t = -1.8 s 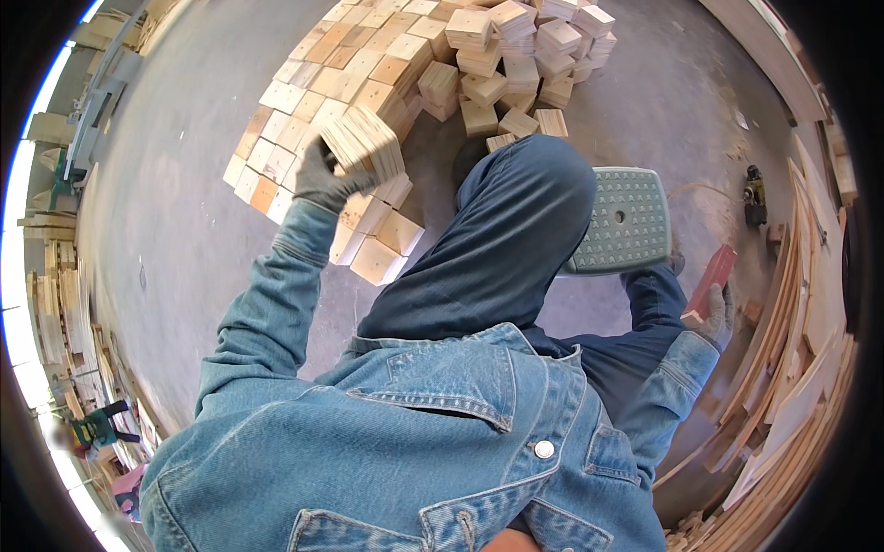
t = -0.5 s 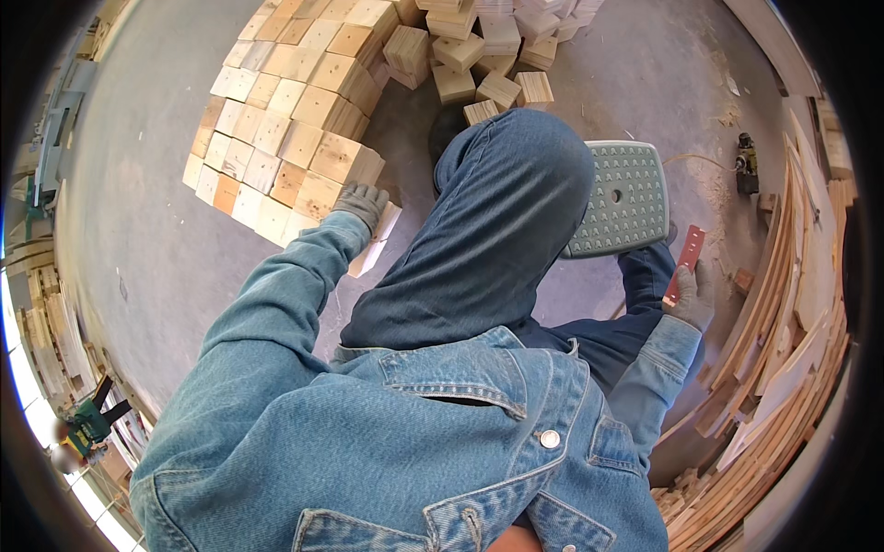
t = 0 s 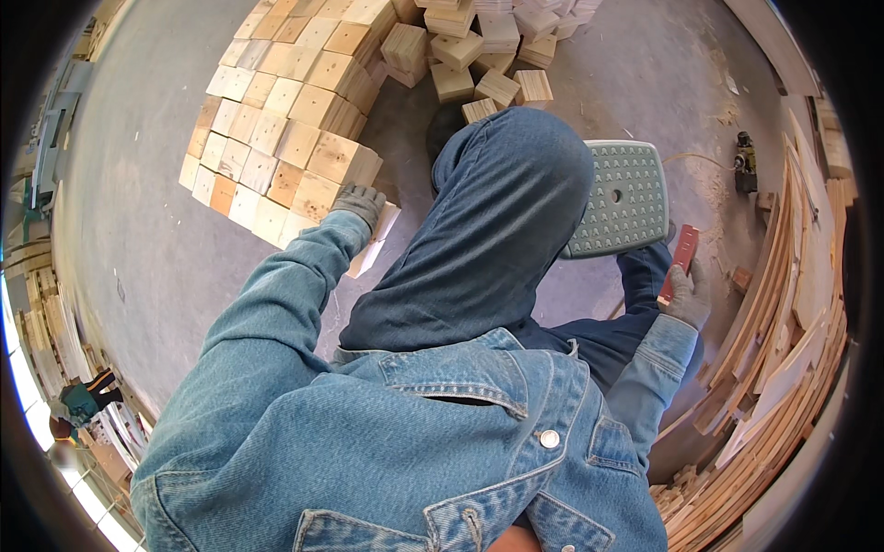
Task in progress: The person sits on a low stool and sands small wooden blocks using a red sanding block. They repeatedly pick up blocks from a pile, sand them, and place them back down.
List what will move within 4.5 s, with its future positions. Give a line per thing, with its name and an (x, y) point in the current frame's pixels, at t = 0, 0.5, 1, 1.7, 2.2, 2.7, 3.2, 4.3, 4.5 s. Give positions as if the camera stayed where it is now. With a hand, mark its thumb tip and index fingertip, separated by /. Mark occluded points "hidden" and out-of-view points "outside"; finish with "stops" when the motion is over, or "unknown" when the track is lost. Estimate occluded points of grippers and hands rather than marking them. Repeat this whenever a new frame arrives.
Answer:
red sanding block: (680, 262) (673, 262) (668, 263) (661, 258) (658, 259) (655, 244) (651, 236) stops
left hand: (370, 216)/(378, 198) (377, 222)/(384, 205) (376, 222)/(382, 208) (397, 219)/(391, 197) (409, 180)/(404, 163) (395, 45)/(383, 24) (450, 85)/(461, 46) (479, 142)/(468, 101) (483, 123)/(474, 82)
right hand: (673, 267)/(689, 259) (666, 268)/(684, 260) (660, 269)/(679, 258) (652, 267)/(672, 254) (645, 269)/(667, 255) (642, 258)/(666, 241) (637, 253)/(661, 234) stops

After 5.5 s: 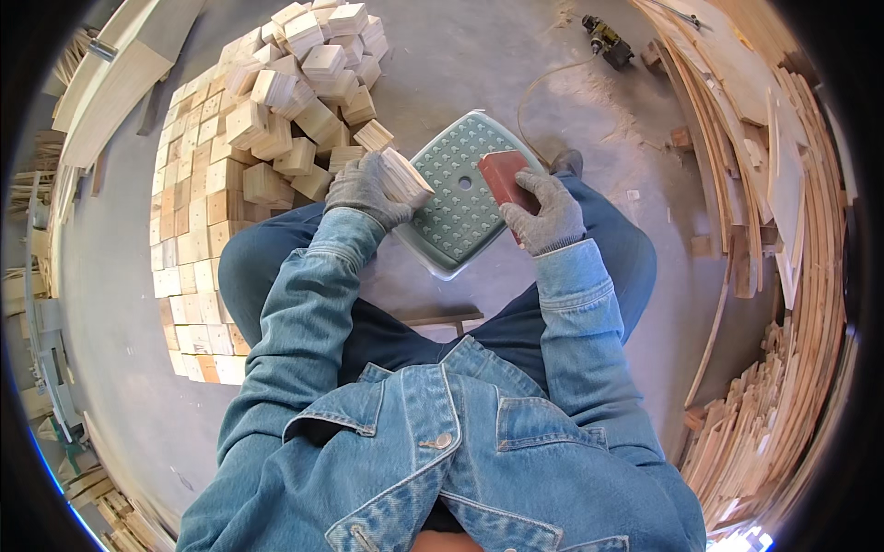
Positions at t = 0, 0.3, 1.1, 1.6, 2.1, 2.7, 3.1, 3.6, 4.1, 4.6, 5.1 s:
red sanding block: (508, 189) (507, 188) (504, 192) (476, 204) (463, 173) (468, 136) (502, 209) (487, 165) (485, 149) (507, 224) (489, 162)
small wooden block with striped sides: (402, 181) (431, 186) (445, 185) (459, 190) (456, 186) (467, 184) (475, 190) stops
left hand: (422, 204)/(377, 156) (439, 216)/(408, 154) (456, 211)/(425, 164) (465, 208)/(446, 171) (465, 200)/(453, 171) (474, 210)/(456, 169) (468, 212)/(451, 171) (471, 215)/(457, 177) stops
right hand: (507, 210)/(519, 177) (505, 212)/(518, 179) (499, 219)/(512, 182) (470, 244)/(470, 199) (459, 208)/(462, 162) (458, 169)/(465, 131) (489, 241)/(494, 200) (477, 199)/(481, 158) (478, 176)/(483, 142) (494, 256)/(499, 213) (478, 194)/(482, 154)

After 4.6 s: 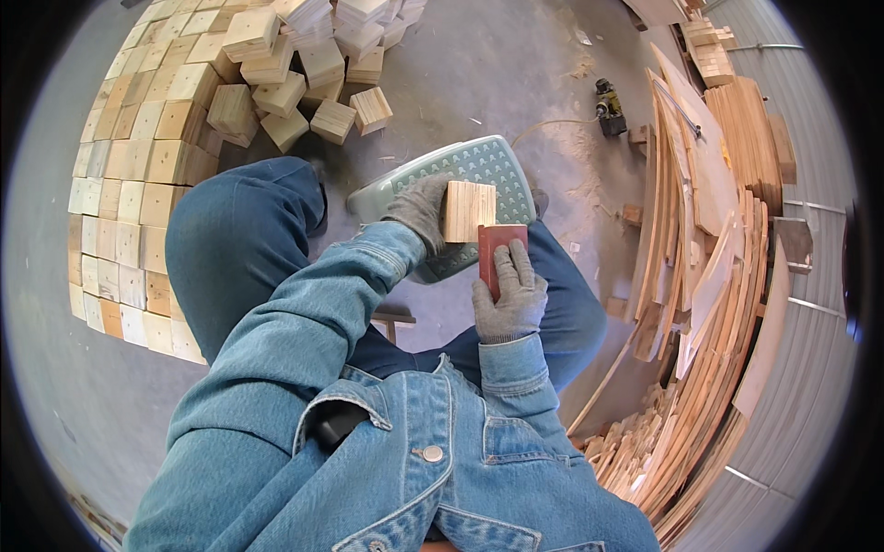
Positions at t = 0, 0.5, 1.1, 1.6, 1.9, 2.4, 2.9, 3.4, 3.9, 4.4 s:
red sanding block: (503, 258) (506, 194) (507, 165) (504, 251) (503, 157) (494, 244) (502, 226) (508, 171) (480, 249) (479, 213)
right hand: (479, 282)/(500, 246) (482, 218)/(502, 183) (486, 191)/(504, 159) (480, 274)/(501, 240) (486, 184)/(504, 152) (470, 272)/(492, 233) (479, 252)/(502, 214) (488, 200)/(509, 167) (460, 277)/(477, 238) (458, 245)/(475, 205)

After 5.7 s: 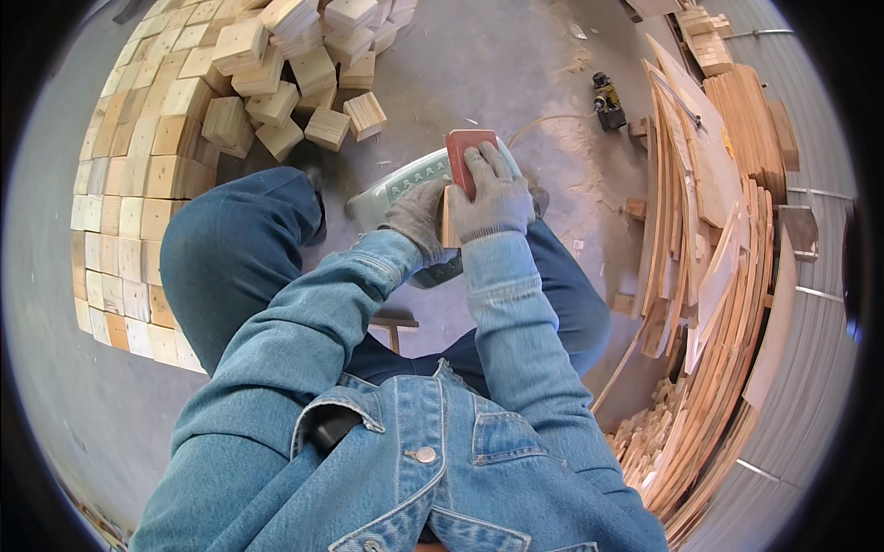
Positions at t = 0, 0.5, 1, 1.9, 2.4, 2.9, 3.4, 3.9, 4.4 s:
red sanding block: (474, 161) (471, 260) (475, 210) (467, 251) (476, 153) (474, 230) (478, 229) (473, 161) (467, 256)
small wooden block with striped sides: (460, 217) (468, 218) (462, 217) (462, 216) (447, 215) (447, 212) (450, 215) (442, 215) (456, 215)
left hand: (464, 237)/(461, 190) (463, 239)/(459, 200) (460, 240)/(457, 194) (456, 241)/(453, 192) (458, 233)/(459, 200) (455, 221)/(452, 191) (457, 228)/(454, 194) (453, 232)/(451, 195) (447, 203)/(455, 190)
right hand: (454, 195)/(470, 159) (459, 294)/(469, 254) (457, 243)/(470, 205) (456, 284)/(465, 249) (462, 185)/(473, 155) (460, 265)/(471, 229) (460, 264)/(472, 227) (452, 192)/(463, 160) (455, 293)/(463, 256)

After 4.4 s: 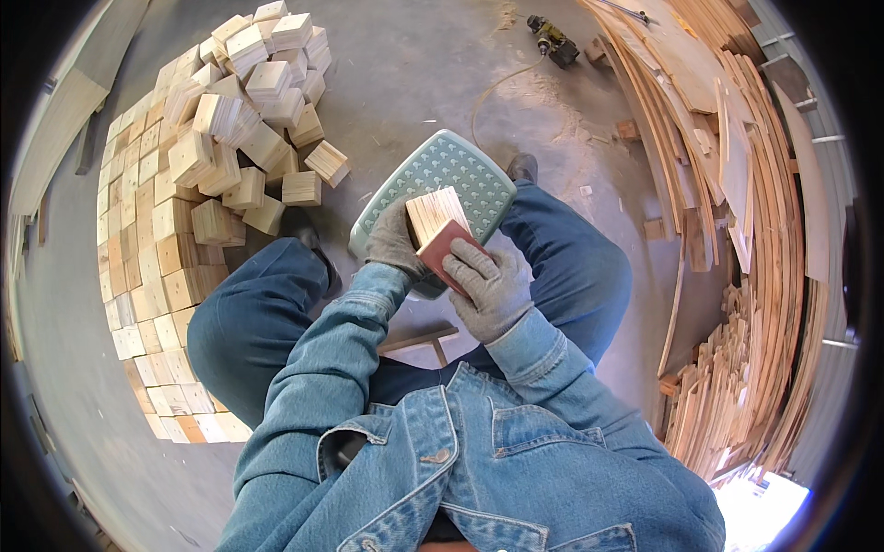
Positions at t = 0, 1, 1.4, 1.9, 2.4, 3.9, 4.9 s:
red sanding block: (452, 255) (455, 206) (476, 230) (466, 193) (478, 172) (481, 193) (493, 183)
small wooden block with striped sides: (437, 218) (431, 223) (439, 221) (440, 223) (427, 220) (439, 232) (431, 251)
left hand: (422, 212)/(428, 196) (420, 213)/(424, 196) (451, 241)/(429, 197) (452, 239)/(432, 200) (431, 252)/(396, 190) (456, 261)/(413, 195) (427, 291)/(403, 240)
right hand: (456, 293)/(445, 257) (458, 242)/(452, 206) (472, 266)/(470, 227) (467, 226)/(465, 190) (474, 204)/(485, 167) (491, 226)/(485, 188) (496, 218)/(495, 183)

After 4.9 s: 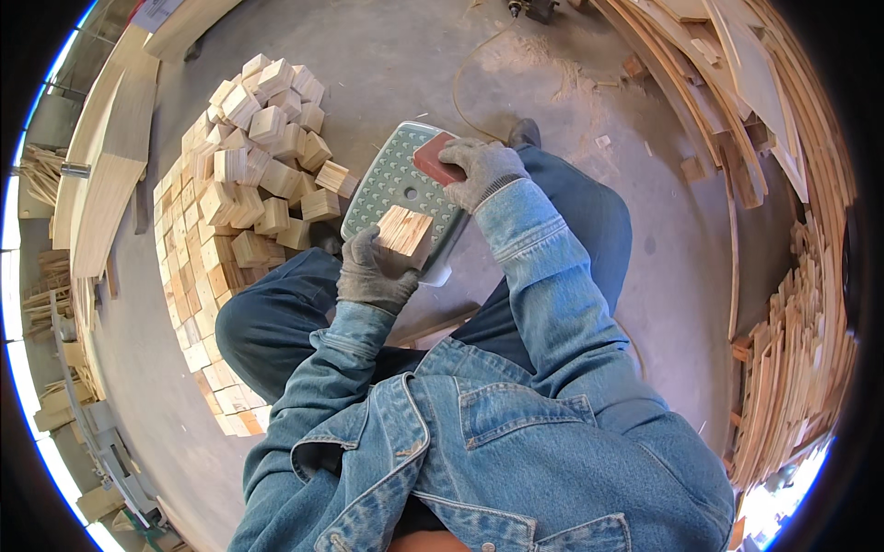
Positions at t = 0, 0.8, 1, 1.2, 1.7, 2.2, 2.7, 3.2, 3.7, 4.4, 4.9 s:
red sanding block: (441, 159) (448, 157) (448, 156) (448, 155) (445, 158) (448, 159) (453, 166) (434, 202) (439, 218) (433, 223) (398, 163)
small wooden block with striped sides: (402, 236) (411, 203) (419, 201) (423, 204) (414, 203) (414, 203) (414, 203) (430, 203) (428, 198) (426, 197) (421, 200)
left hand: (409, 274)/(371, 231) (414, 244)/(378, 214) (417, 226)/(408, 191) (414, 215)/(426, 197) (384, 167)/(382, 159) (328, 170)/(287, 134) (421, 244)/(382, 180) (442, 230)/(408, 184) (441, 222)/(409, 184) (442, 218)/(421, 189) (438, 215)/(418, 178)
right hand: (452, 191)/(445, 158) (455, 189)/(453, 153) (456, 181)/(455, 154) (458, 184)/(456, 153) (456, 189)/(453, 157) (455, 190)/(455, 157) (459, 200)/(460, 161) (443, 238)/(430, 205) (443, 254)/(432, 215) (440, 261)/(426, 224) (398, 190)/(390, 159)

